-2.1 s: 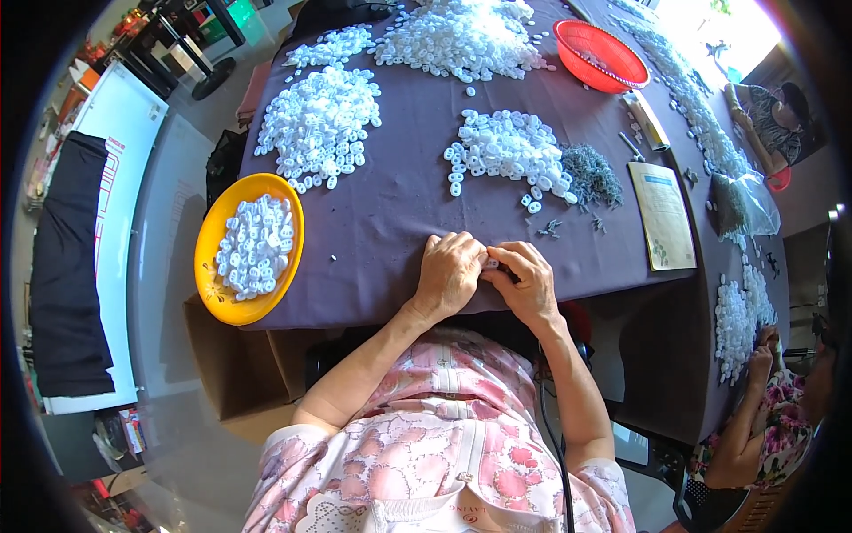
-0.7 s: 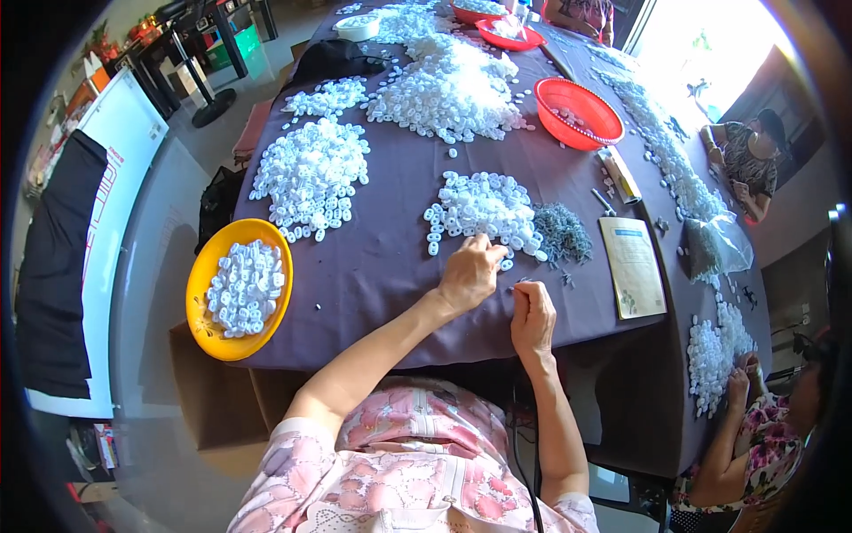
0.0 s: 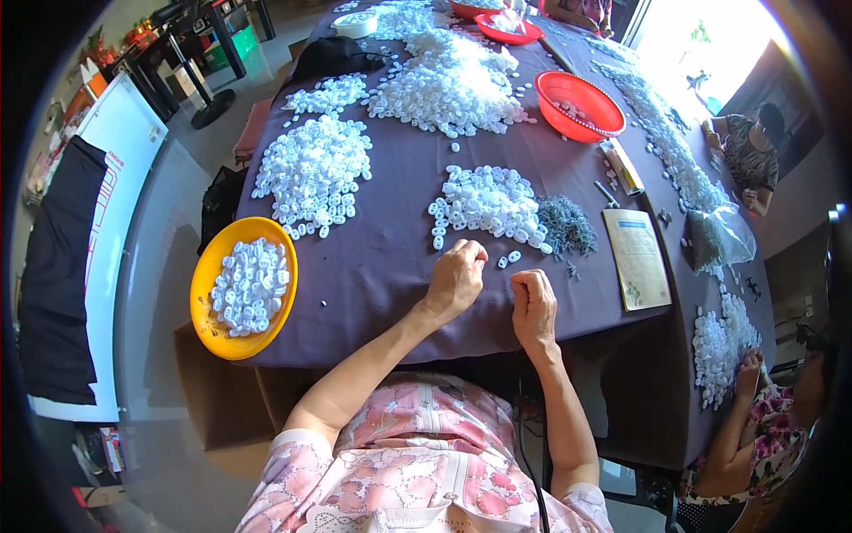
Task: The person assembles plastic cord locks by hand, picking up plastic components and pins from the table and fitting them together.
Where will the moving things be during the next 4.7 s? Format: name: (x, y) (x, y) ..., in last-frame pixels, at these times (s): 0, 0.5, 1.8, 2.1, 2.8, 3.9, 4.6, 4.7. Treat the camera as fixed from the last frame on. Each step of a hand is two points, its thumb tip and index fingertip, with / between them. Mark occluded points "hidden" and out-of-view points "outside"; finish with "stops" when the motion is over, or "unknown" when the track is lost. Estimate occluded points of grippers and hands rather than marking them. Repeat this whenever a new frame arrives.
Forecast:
white cord lock inner piece: (502, 263) (504, 264) (459, 299) (459, 301) (459, 302) (455, 302) hidden hidden
left hand: (481, 257)/(482, 256) (498, 267)/(498, 266) (462, 294)/(464, 300) (462, 294)/(464, 301) (462, 295)/(465, 302) (459, 295)/(463, 303) (466, 296)/(469, 303) (470, 295)/(473, 302)
right hand: (520, 284)/(519, 281) (518, 283)/(518, 281) (473, 298)/(474, 289) (471, 300)/(474, 289) (471, 300)/(473, 295) (473, 301)/(470, 295) (479, 297)/(479, 298) (482, 297)/(482, 298)

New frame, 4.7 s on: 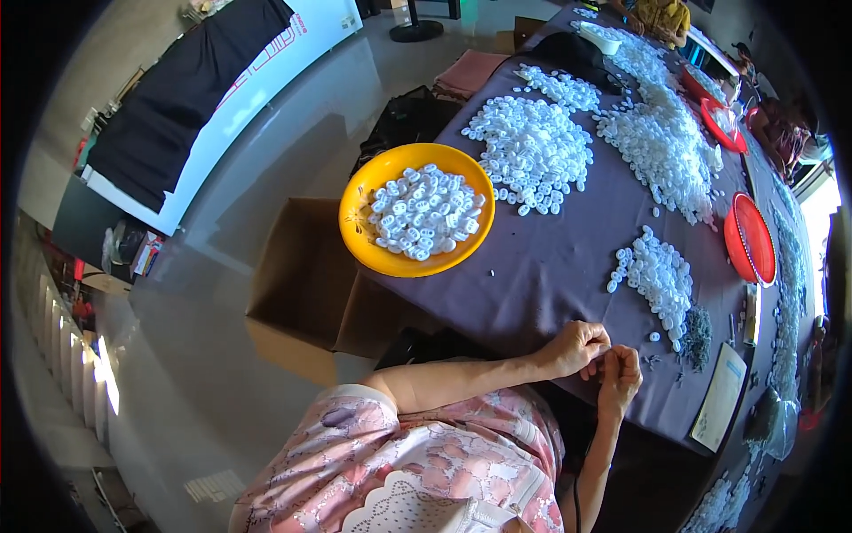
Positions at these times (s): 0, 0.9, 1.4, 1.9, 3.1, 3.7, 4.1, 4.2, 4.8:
white oval cord lock shell: (654, 336) (650, 335) (634, 341) (617, 347) (612, 344) (604, 342) (606, 346) (605, 350) hidden
right hand: (610, 352)/(609, 353) (654, 341)/(655, 332) (629, 343)/(634, 340) (613, 348)/(615, 339) (608, 348)/(612, 331) (601, 348)/(606, 335) (601, 352)/(609, 336) (602, 356)/(610, 339) (604, 362)/(608, 357)

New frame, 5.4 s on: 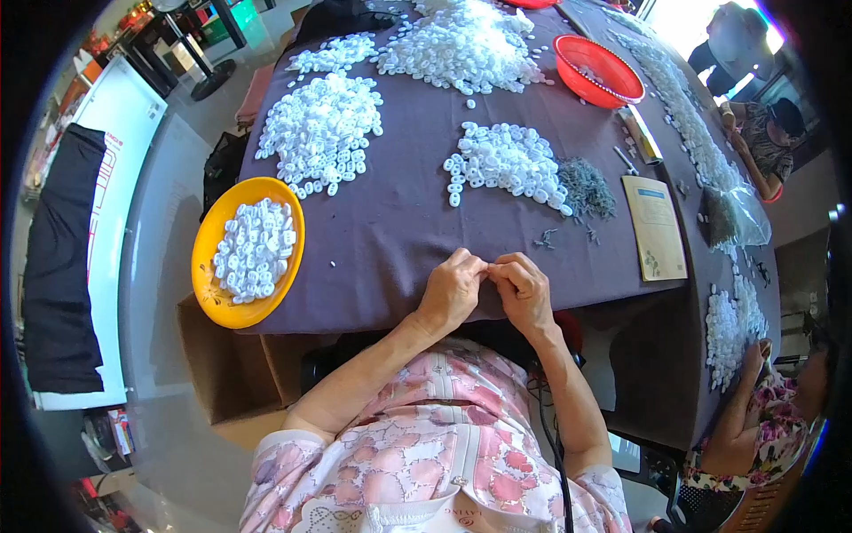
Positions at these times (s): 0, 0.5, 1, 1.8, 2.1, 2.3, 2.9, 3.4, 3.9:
white oval cord lock shell: hidden hidden (488, 268) (484, 270) (484, 268) (485, 267) (482, 264) (324, 232) hidden
left hand: (479, 269)/(484, 266) (480, 269)/(480, 266) (483, 261)/(484, 265) (481, 263)/(479, 268) (478, 263)/(478, 272) (480, 262)/(480, 272) (477, 257)/(478, 266) (317, 228)/(318, 235) (280, 243)/(272, 231)
right hand: (496, 273)/(494, 269) (495, 276)/(492, 265) (486, 278)/(489, 255) (487, 280)/(490, 263) (556, 253)/(557, 249) (555, 250)/(558, 246) (534, 253)/(534, 255) (532, 254)/(531, 250) (531, 257)/(529, 250)

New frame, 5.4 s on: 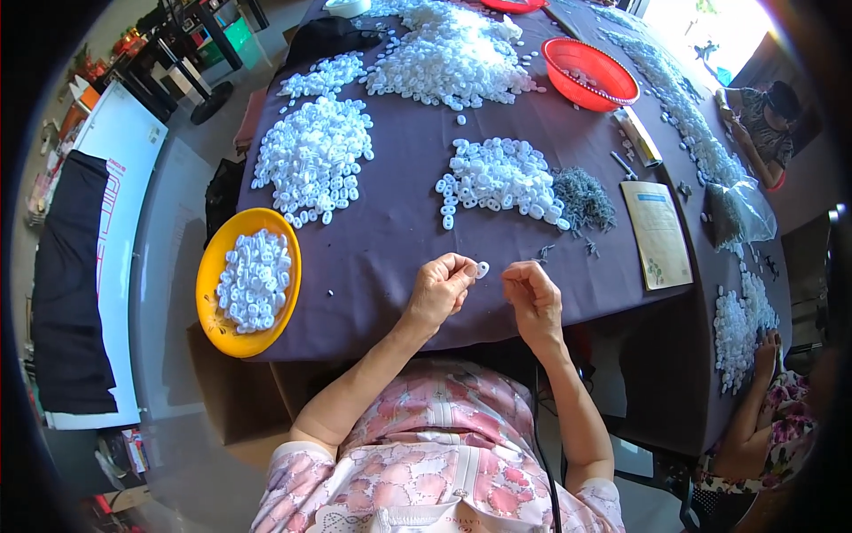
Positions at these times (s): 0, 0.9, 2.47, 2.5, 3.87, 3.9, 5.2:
white oval cord lock shell: (482, 269) (477, 288) (466, 266) stops
small metal spring pin: hidden hidden (495, 286) (496, 285) (478, 288) stops
left hand: (475, 263)/(476, 271) (475, 283)/(481, 288) (474, 219)/(476, 216) (470, 219)/(470, 217) (470, 282)/(473, 281) stops
right hand: (508, 281)/(510, 280) (493, 281)/(487, 282) (505, 286)/(502, 286) (505, 286)/(503, 286) (484, 288)/(484, 283) (483, 289)/(484, 284) (483, 290)/(483, 276)

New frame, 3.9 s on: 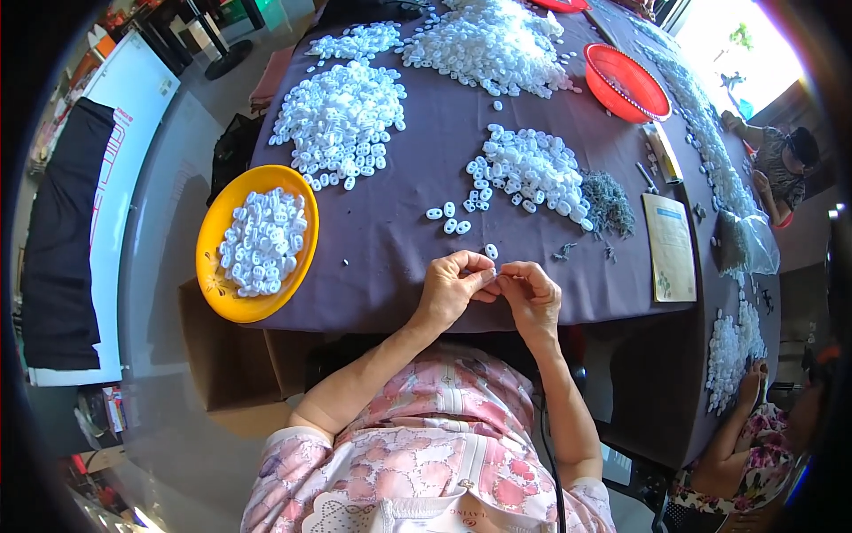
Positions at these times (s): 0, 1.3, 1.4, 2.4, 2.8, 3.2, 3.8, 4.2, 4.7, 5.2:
white oval cord lock shell: (491, 251) (491, 251) (491, 251) (491, 251) (495, 256) (499, 262) (505, 270) (502, 270) stops
white cord lock inner piece: (490, 273) (491, 273) (490, 273) (472, 260) (472, 262) (475, 263) (482, 268) (484, 271) stops
small metal spring pin: (498, 276) (498, 275) (498, 273) (480, 256) (480, 258) (484, 260) (492, 265) (492, 269) hidden hidden
left hand: (491, 268)/(493, 267) (491, 267)/(495, 267) (492, 268)/(495, 268) (471, 255)/(472, 251) (472, 256)/(473, 254) (476, 258)/(476, 256) (482, 261)/(481, 260) (486, 264)/(487, 262) stops
right hand: (503, 277)/(505, 271) (502, 277)/(505, 264) (502, 278)/(503, 264) (512, 248)/(508, 239) (495, 253)/(500, 248) (506, 269)/(505, 260) (511, 266)/(504, 258) (507, 269)/(499, 256) (506, 270)/(498, 258) (499, 273)/(498, 259)

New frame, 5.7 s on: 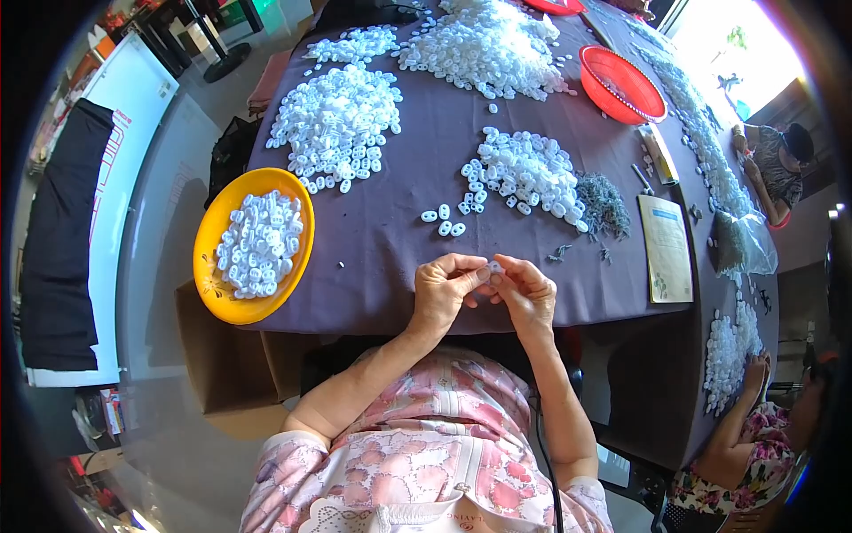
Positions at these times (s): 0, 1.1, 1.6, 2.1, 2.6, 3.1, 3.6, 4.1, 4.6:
white oval cord lock shell: (495, 268) hidden hidden hidden hidden (494, 280) (374, 220) hidden hidden
left hand: (485, 268)/(486, 264) (490, 280)/(498, 273) (489, 284)/(496, 281) (486, 283)/(490, 283) (488, 281)/(488, 282) (490, 274)/(486, 276) (362, 218)/(368, 224) (348, 217)/(341, 218) (472, 206)/(475, 203)
right hand: (494, 277)/(494, 258) (504, 285)/(505, 279) (506, 288)/(504, 281) (503, 288)/(501, 282) (501, 287)/(500, 281) (495, 291)/(501, 271) (569, 262)/(568, 261) stops

